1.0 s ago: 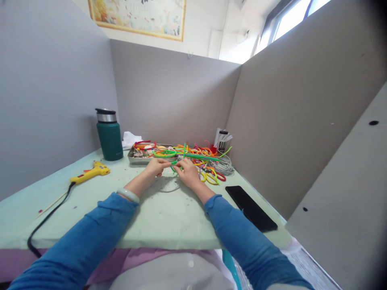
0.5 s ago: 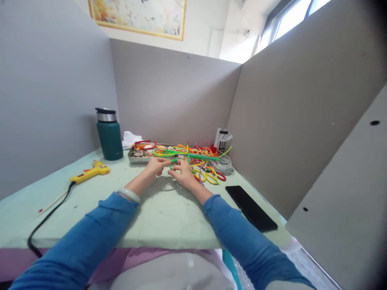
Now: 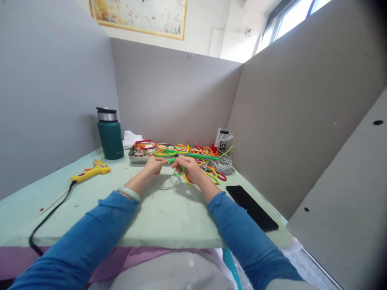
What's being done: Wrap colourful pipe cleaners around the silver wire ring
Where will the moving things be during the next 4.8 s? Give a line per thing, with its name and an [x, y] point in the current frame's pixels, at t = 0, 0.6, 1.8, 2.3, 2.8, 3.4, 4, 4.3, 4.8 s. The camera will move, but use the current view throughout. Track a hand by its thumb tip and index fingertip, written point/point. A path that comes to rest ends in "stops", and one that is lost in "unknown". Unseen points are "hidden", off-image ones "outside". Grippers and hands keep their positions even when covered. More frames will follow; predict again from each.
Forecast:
green pipe cleaner: [180, 164] [188, 160] [196, 167] [195, 167] [196, 170] [194, 165] [192, 160] [185, 149] [186, 154]
right hand: [178, 158]/[174, 166] [176, 168]/[176, 177] [174, 170]/[175, 169] [175, 169]/[175, 169] [173, 170]/[174, 170] [175, 167]/[177, 171] [177, 167]/[177, 169] [175, 170]/[175, 168] [173, 172]/[174, 172]

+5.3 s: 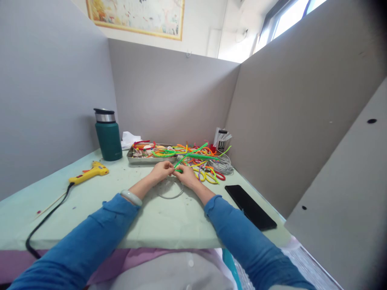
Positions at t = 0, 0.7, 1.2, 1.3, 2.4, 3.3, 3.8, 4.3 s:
green pipe cleaner: [187, 153] [190, 157] [192, 159] [192, 160] [192, 154] [192, 150] [193, 149] [194, 154]

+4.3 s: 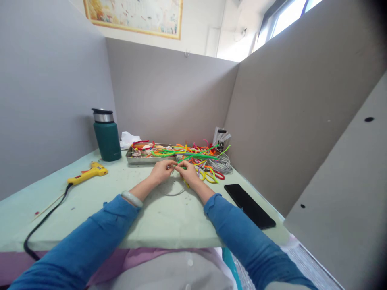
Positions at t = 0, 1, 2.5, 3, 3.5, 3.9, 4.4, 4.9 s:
green pipe cleaner: [193, 154] [183, 156] [177, 178] [176, 185] [176, 186] [176, 184] [176, 182] [168, 177]
left hand: [174, 167]/[177, 165] [176, 169]/[175, 170] [178, 167]/[173, 174] [177, 169]/[174, 174] [175, 173]/[174, 173] [177, 172]/[175, 174] [174, 170]/[175, 173] [177, 168]/[171, 175]

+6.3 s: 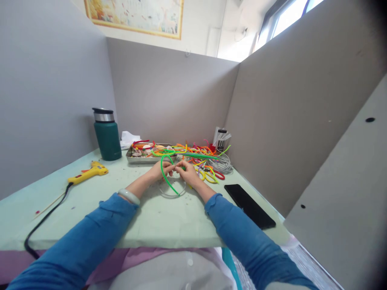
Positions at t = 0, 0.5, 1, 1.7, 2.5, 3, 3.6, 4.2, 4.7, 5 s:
left hand: [177, 166]/[174, 172] [177, 166]/[174, 174] [175, 168]/[172, 174] [176, 166]/[172, 174] [175, 165]/[172, 171] [174, 168]/[174, 166] [173, 167]/[176, 163] [173, 167]/[175, 165] stops

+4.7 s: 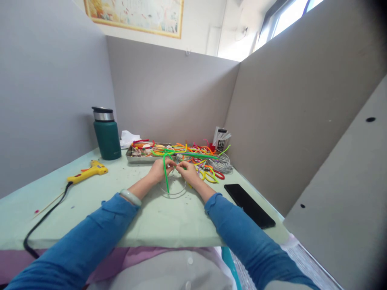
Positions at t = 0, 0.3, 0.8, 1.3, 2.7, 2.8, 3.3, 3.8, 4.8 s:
green pipe cleaner: [164, 164] [165, 164] [153, 160] [148, 166] [156, 176] [156, 176] [157, 181] stops
left hand: [173, 168]/[176, 166] [174, 167]/[176, 166] [174, 168]/[176, 168] [173, 168]/[174, 169] [175, 169]/[174, 170] stops

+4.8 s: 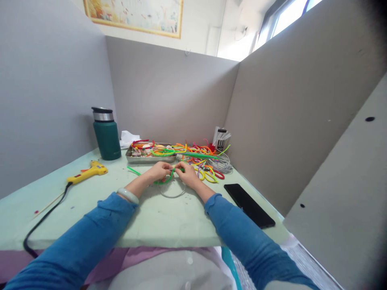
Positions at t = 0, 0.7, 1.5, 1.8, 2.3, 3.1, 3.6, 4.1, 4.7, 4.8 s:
green pipe cleaner: [157, 182] [158, 183] [158, 181] [161, 178] [162, 173] [160, 163] [146, 158] [149, 157] stops
left hand: [176, 173]/[175, 172] [173, 172]/[173, 173] [175, 168]/[173, 173] stops

